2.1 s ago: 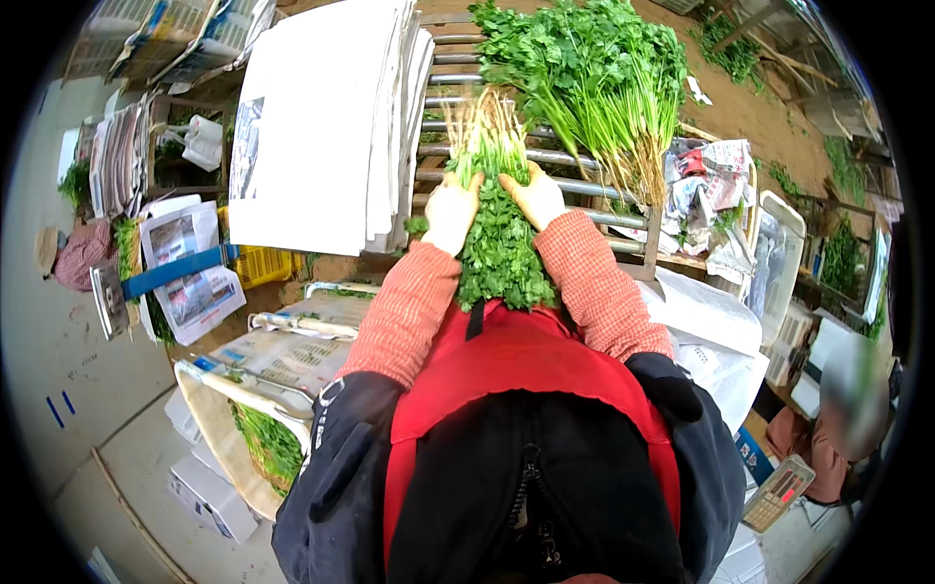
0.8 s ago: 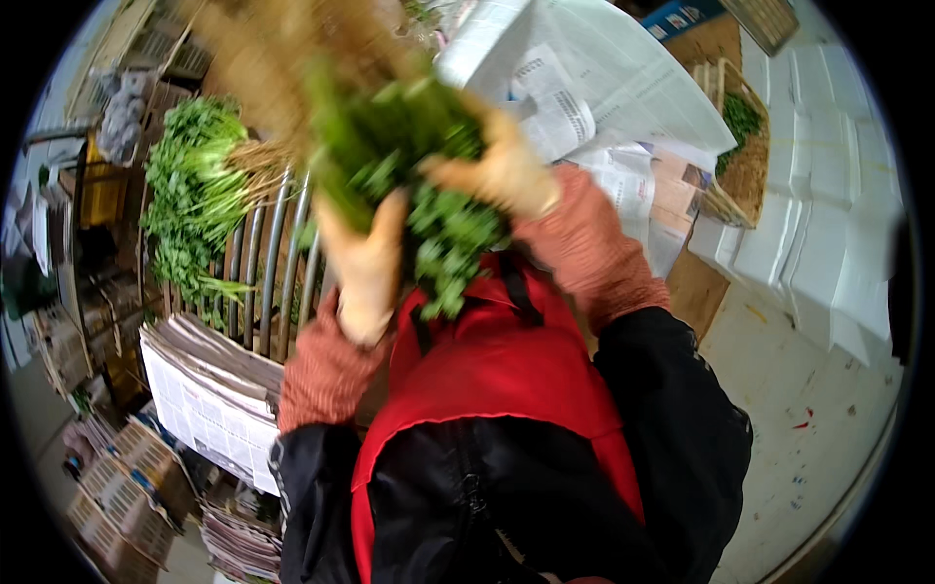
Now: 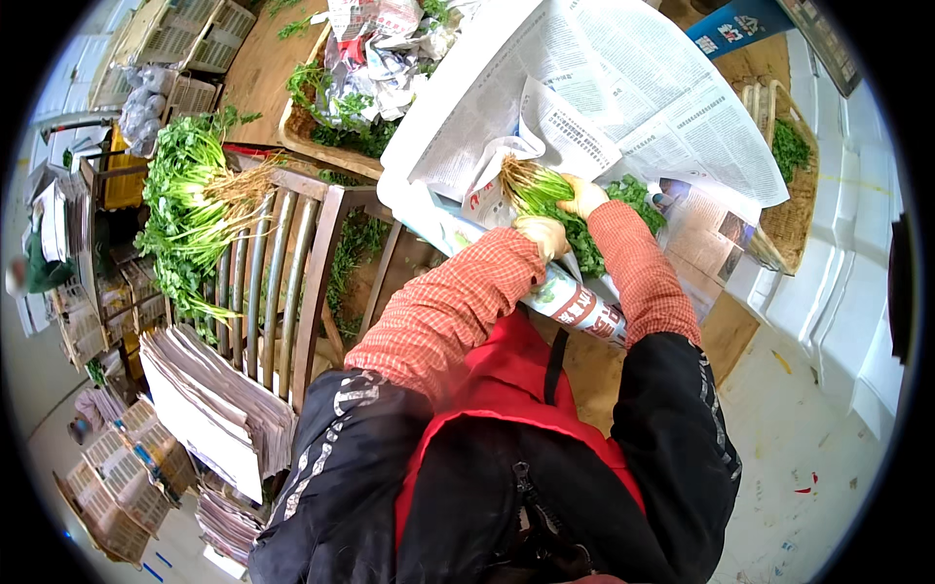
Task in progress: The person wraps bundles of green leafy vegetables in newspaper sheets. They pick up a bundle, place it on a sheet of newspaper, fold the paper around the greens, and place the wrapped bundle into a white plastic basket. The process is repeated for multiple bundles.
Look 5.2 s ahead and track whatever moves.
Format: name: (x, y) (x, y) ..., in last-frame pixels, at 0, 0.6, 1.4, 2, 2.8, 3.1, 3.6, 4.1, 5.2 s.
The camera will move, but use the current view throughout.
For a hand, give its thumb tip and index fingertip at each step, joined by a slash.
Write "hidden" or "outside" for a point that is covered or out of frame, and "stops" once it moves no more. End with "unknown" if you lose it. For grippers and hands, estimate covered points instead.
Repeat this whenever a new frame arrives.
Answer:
small cilantro bunch with roots: (573, 204) (590, 201) (583, 203) (585, 220) outside outside hidden (773, 373) (710, 241)
left hand: (567, 242)/(537, 231) (497, 140)/(485, 135) (493, 142)/(474, 138) (486, 137)/(472, 133) (667, 356)/(719, 216) (624, 403)/(685, 221) (689, 315)/(720, 173) (545, 155)/(636, 147) (713, 185)/(678, 124)
right hand: (560, 205)/(560, 176) (500, 194)/(519, 166) (515, 190)/(523, 177) (547, 190)/(546, 170) (776, 322)/(784, 268) (744, 351)/(756, 286) (723, 148)/(717, 97) unknown

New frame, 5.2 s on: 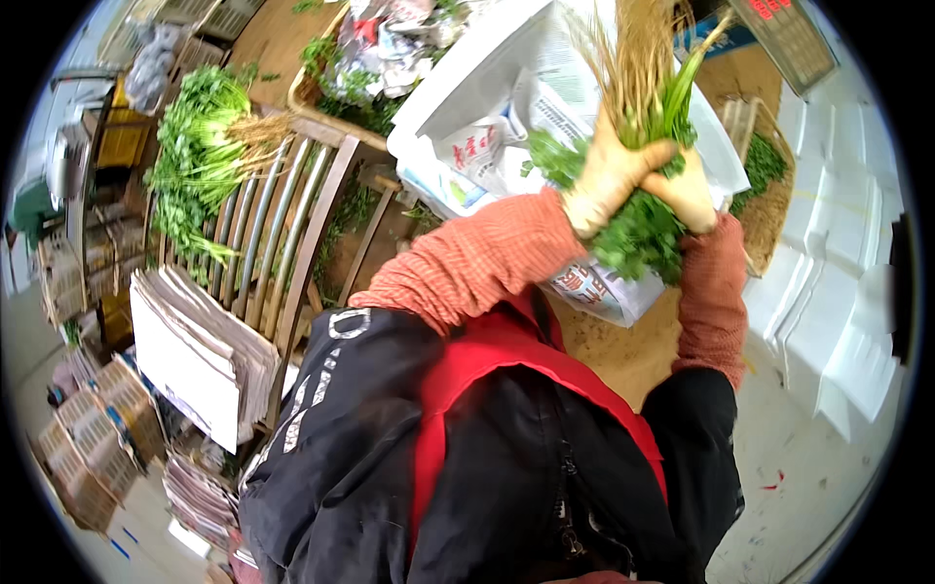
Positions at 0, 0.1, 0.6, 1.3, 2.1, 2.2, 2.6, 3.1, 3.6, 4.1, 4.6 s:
small cilantro bunch with roots: (640, 153) (626, 174) (537, 187) (547, 194) (558, 202) stops
loose leafy cilantro bunch with roots: (205, 146) (205, 146) (205, 146) (209, 163) (189, 159) (186, 158) (323, 45) (629, 171) (608, 146) (587, 168) (546, 157)
left hand: (660, 144)/(635, 101) (647, 182)/(629, 150) (438, 209)/(445, 195) (228, 202)/(240, 205) (208, 174)/(231, 181) (200, 191)/(219, 182) (312, 102)/(311, 90) (609, 156)/(610, 133) (574, 138)/(590, 116) (539, 80)/(544, 77) (275, 392)/(268, 372)
right hand: (632, 174)/(631, 127) (636, 203)/(631, 155) (541, 208)/(547, 171) (241, 85)/(263, 57) (216, 154)/(235, 130) (209, 177)/(230, 168) (341, 103)/(360, 79) (590, 163)/(574, 159) (610, 139)/(626, 121) (570, 190)/(594, 159) (550, 138)/(555, 131)

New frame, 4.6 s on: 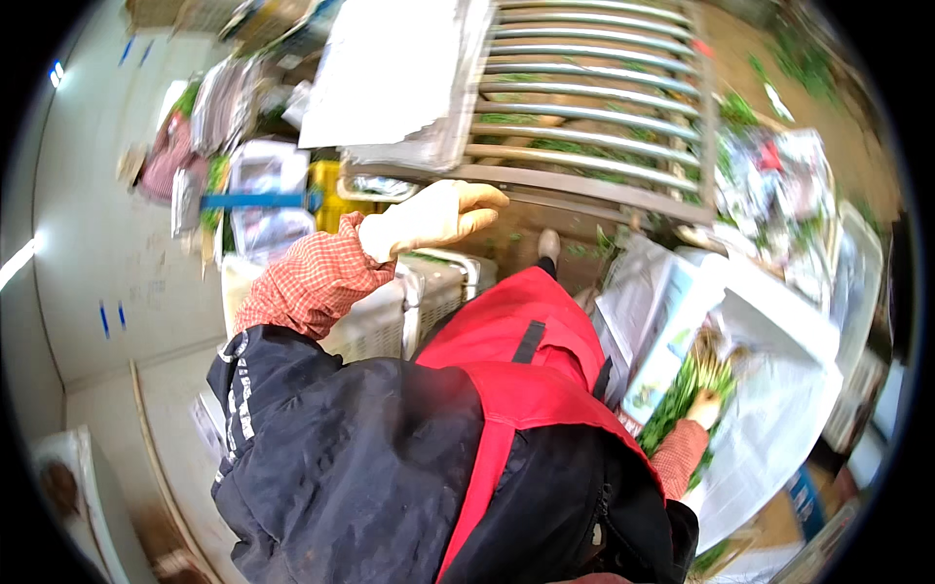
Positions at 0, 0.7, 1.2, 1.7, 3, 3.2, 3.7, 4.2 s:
large cilantro bunch with roots: hidden (369, 294) (376, 284) (381, 283) (347, 300) (365, 286) (344, 301) (337, 319)
left hand: (490, 221)/(501, 203) (293, 320)/(293, 315) (337, 304)/(339, 316) (342, 279)/(344, 289) (325, 265)/(338, 260) (340, 253)/(346, 248) (341, 276)/(345, 265) (331, 259)/(338, 251)
right hand: (716, 377)/(721, 379) (756, 192)/(761, 186) (335, 264)/(330, 230) (353, 254)/(358, 241) (316, 268)/(309, 247) (324, 267)/(321, 250) (322, 274)/(317, 269) (318, 283)/(326, 267)

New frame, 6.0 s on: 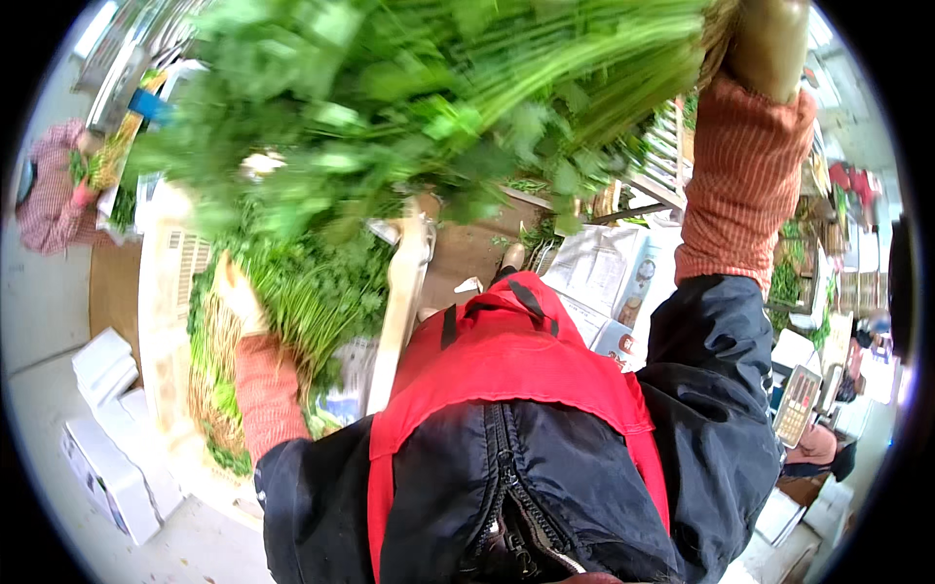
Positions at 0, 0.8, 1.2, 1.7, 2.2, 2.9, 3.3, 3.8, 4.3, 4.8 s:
large cilantro bunch with roots: (467, 88) (601, 146) (626, 124) (617, 114) (615, 129) (621, 130) (626, 122) (623, 133) (625, 146) (756, 284)
left hand: (230, 271)/(225, 264) (585, 89)/(556, 93) (601, 106)/(582, 98) (571, 101)/(544, 91) (564, 108)/(538, 88) (572, 108)/(544, 99) (576, 106)/(546, 92) (576, 113)/(556, 105) (604, 99)/(588, 100) (736, 259)/(734, 253)
right hand: outside (590, 70)/(594, 77) (636, 136)/(636, 126) (622, 144)/(644, 147) (630, 141)/(636, 146) (644, 157)/(641, 156) (641, 147)/(658, 147) (629, 144)/(636, 148) (623, 133)/(624, 136) (750, 300)/(761, 292)

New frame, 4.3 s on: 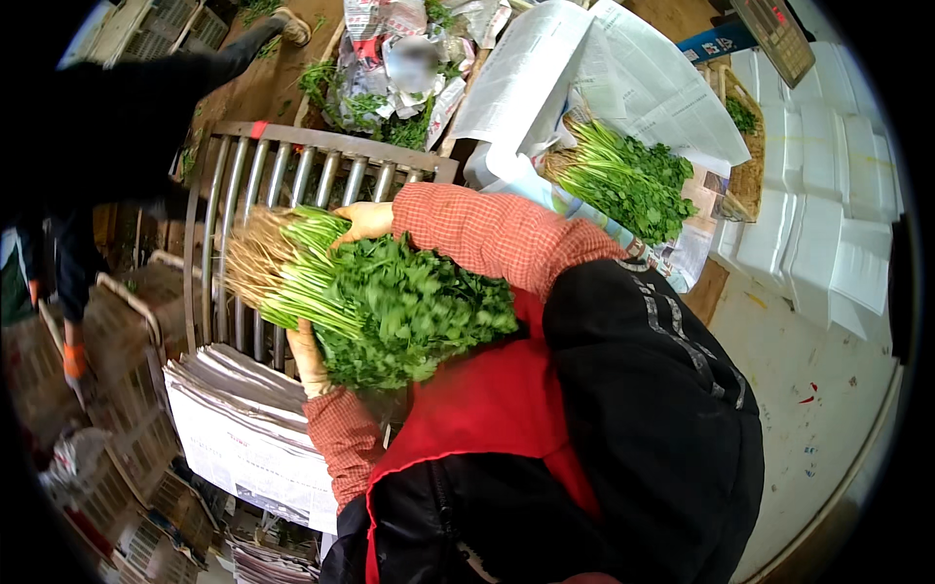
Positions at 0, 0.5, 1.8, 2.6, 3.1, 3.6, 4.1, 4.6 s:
large cilantro bunch with roots: (365, 292) (642, 133) (628, 149) (620, 163) (628, 193) stops
newspaper sheet with gray photo and red logo: (245, 450) (245, 450) (245, 450) (245, 450) (245, 450) (262, 460) (261, 472) (160, 556)
left hand: (300, 311)/(298, 294) (567, 142)/(546, 119) (593, 198)/(595, 204) (656, 252)/(645, 242) (561, 286)/(544, 270) (287, 443)/(286, 449) (274, 464)/(270, 457) outside
right hand: (333, 254)/(328, 214) (629, 95)/(609, 38) (604, 220)/(591, 200) (623, 157)/(624, 130) (603, 207)/(590, 199) (544, 139)/(527, 126) (441, 283)/(422, 279) (338, 310)/(313, 273)

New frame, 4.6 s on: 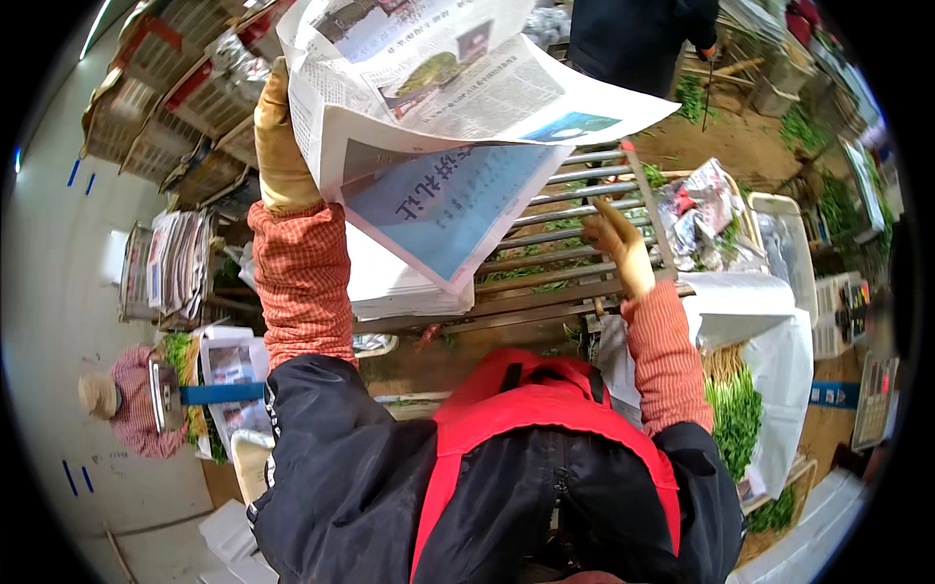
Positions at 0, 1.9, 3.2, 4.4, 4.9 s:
newspaper sheet with blue picture: (489, 139) (610, 249) (748, 360) (731, 386) (719, 409)
newspaper sheet with gray photo and red logo: (394, 58) (396, 178) (479, 182) (445, 220) (445, 220)
left hand: (279, 68)/(321, 47) (279, 207)/(271, 198) (408, 171)/(382, 168) (337, 189)/(330, 175) (704, 380)/(724, 362)
right hand: (599, 224)/(597, 206) (690, 265)/(689, 266) (636, 259)/(640, 234) (723, 410)/(737, 403) (732, 417)/(750, 415)

